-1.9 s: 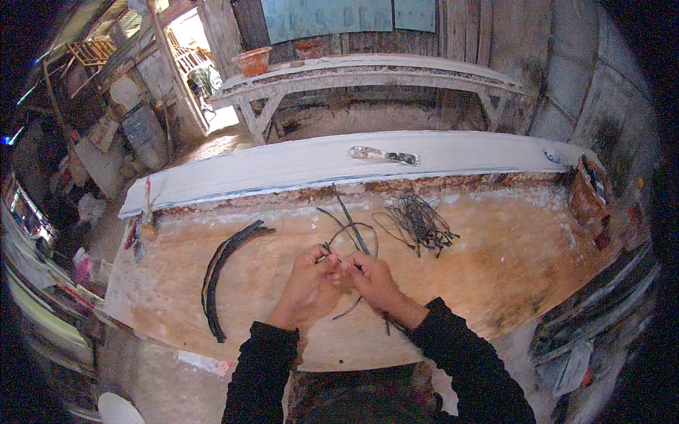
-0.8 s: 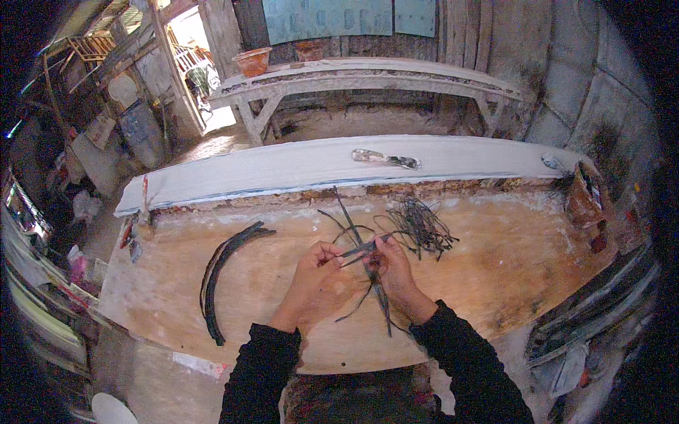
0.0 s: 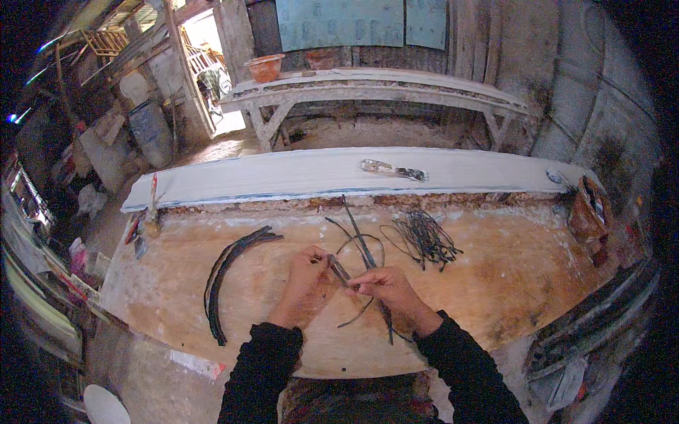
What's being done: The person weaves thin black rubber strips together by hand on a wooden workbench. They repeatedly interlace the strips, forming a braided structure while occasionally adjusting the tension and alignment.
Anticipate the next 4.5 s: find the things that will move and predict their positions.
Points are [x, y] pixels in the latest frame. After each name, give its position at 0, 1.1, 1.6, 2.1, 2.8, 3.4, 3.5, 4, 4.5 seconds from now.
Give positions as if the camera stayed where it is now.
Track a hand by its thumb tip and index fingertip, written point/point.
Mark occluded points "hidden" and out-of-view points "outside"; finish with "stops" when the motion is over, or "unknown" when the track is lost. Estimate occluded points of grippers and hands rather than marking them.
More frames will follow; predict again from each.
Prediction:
knotted black rubber loop: [339, 271] [336, 265] [348, 264] [379, 266] [332, 273] [382, 271] [374, 267] [326, 280] [347, 267]
left hand: [334, 259]/[331, 261] [324, 250]/[321, 251] [339, 258]/[337, 256] [367, 293]/[360, 289] [323, 251]/[319, 252] [371, 300]/[361, 300] [363, 290]/[353, 290] [322, 252]/[315, 254] [336, 262]/[333, 264]
right hand: [355, 287]/[349, 283] [353, 289]/[353, 282] [356, 288]/[355, 281] [391, 248]/[392, 238] [346, 300]/[341, 293] [392, 244]/[395, 242] [391, 243]/[394, 240] [337, 309]/[335, 303] [361, 277]/[365, 273]

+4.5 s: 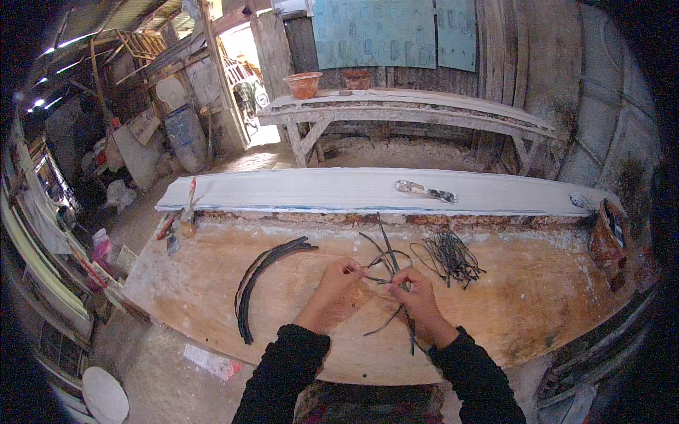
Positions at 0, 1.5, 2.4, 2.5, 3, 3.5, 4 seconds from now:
knotted black rubber loop: [377, 280] [369, 289] [387, 269] [379, 268] [363, 288] [410, 287] [381, 268]
left hand: [366, 274]/[364, 276] [360, 271]/[360, 276] [365, 274]/[361, 276] [356, 266]/[352, 268] [361, 267]/[360, 271] [398, 317]/[397, 315] [362, 266]/[357, 270]
right hand: [388, 290]/[393, 286] [378, 312]/[378, 306] [410, 266]/[411, 264] [402, 275]/[404, 272] [370, 312]/[369, 306] [417, 266]/[417, 263] [405, 273]/[404, 270]

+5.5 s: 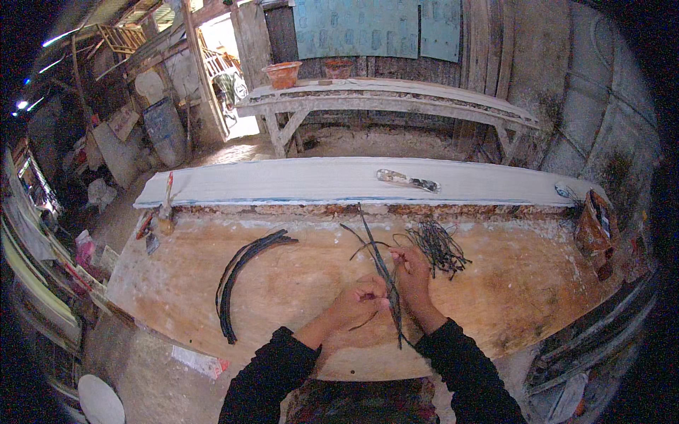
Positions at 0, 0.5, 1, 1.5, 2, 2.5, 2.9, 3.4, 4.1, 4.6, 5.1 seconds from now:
knotted black rubber loop: [392, 280] [351, 271] [355, 275] [395, 274] [374, 257] [348, 280] [349, 280] [380, 271] [395, 274] [347, 265] [343, 270]
left hand: [387, 307]/[383, 303] [337, 257]/[333, 257] [347, 263]/[345, 263] [390, 304]/[388, 303] [352, 267]/[352, 267] [340, 254]/[336, 254] [342, 256]/[339, 254] [372, 287]/[369, 284] [388, 306]/[383, 301] [324, 244]/[325, 249] [323, 244]/[322, 248]
right hand: [395, 257]/[396, 251] [362, 292]/[365, 287] [362, 293]/[364, 289] [400, 253]/[402, 249] [394, 257]/[396, 255] [358, 302]/[353, 299] [358, 307]/[356, 307] [391, 259]/[395, 257] [399, 254]/[400, 248] [367, 286]/[372, 285] [363, 292]/[366, 291]

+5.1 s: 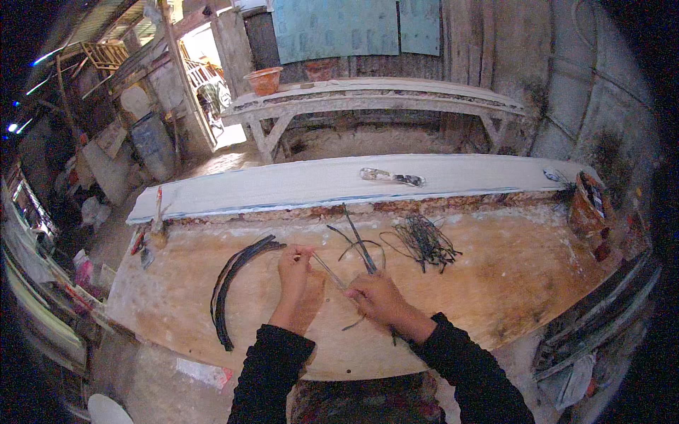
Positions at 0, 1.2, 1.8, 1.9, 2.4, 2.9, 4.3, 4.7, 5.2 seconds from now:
long black rubber strip: hidden [377, 279] [365, 281] [360, 280] [356, 247] [385, 233] [352, 234] [348, 237] [349, 239]
left hand: [307, 248]/[307, 252] [342, 272]/[343, 261] [340, 274]/[344, 260] [328, 265]/[332, 255] [306, 254]/[309, 244] [328, 265]/[332, 259] [358, 276]/[363, 270] [359, 279]/[360, 273] [360, 281]/[364, 272]
right hand: [351, 292]/[354, 291] [382, 285]/[384, 272] [364, 283]/[361, 284] [365, 282]/[363, 284] [412, 244]/[406, 253] [448, 224]/[442, 205] [362, 272]/[363, 271] stops

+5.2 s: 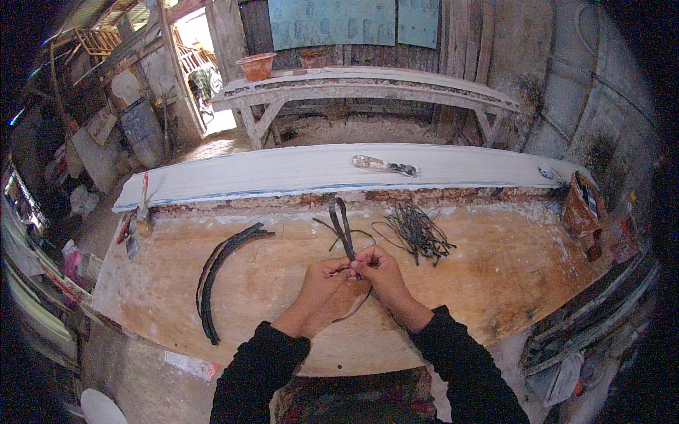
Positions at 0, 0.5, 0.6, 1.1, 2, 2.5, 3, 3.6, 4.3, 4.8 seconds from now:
long black rubber strip: [343, 229] [348, 227] [323, 235] [323, 233] [326, 242] [365, 232] [358, 240] [348, 244] [352, 247] [350, 267]
left hand: [352, 273]/[356, 263] [353, 272]/[358, 261] [348, 267]/[352, 257] [342, 264]/[347, 256] [339, 260]/[335, 258] [344, 266]/[344, 264] [348, 271]/[346, 261] [351, 275]/[342, 256] [343, 271]/[339, 258] [346, 267]/[337, 251]
right hand: [352, 264]/[358, 261] [352, 265]/[357, 261] [353, 262]/[356, 259] [357, 272]/[352, 263] [354, 263]/[350, 268] [352, 279]/[351, 272] [353, 267]/[353, 262] [354, 263]/[352, 263] [349, 270]/[350, 266] [353, 265]/[348, 266]

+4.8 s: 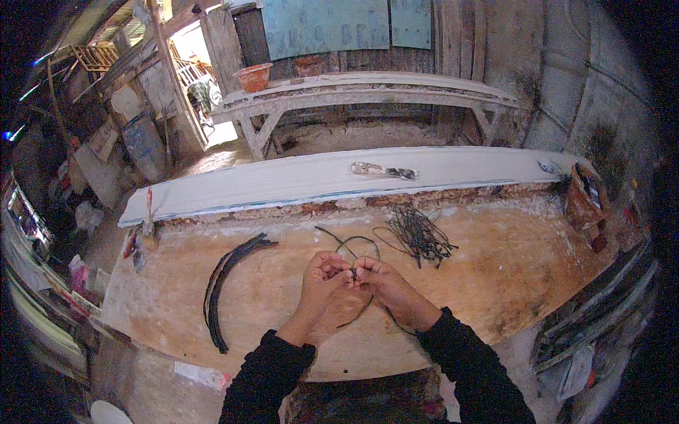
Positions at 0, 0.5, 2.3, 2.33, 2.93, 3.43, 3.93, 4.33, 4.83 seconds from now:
long black rubber strip: [353, 272] [355, 273] [359, 301] [360, 303] [353, 289] [351, 291] [349, 285] [351, 262] [352, 263]
left hand: [350, 272]/[340, 257] [350, 274]/[348, 268] [352, 284]/[345, 286] [352, 286]/[345, 288] [355, 284]/[354, 275] [350, 282]/[354, 274] [349, 278]/[347, 268] [356, 277]/[343, 248] [333, 265]/[330, 246]
right hand: [356, 270]/[351, 272] [360, 270]/[353, 270] [366, 279]/[369, 268] [368, 281]/[370, 269] [359, 269]/[364, 267] [356, 278]/[358, 275] [353, 281]/[357, 278] [358, 268]/[361, 251] [366, 258]/[362, 256]

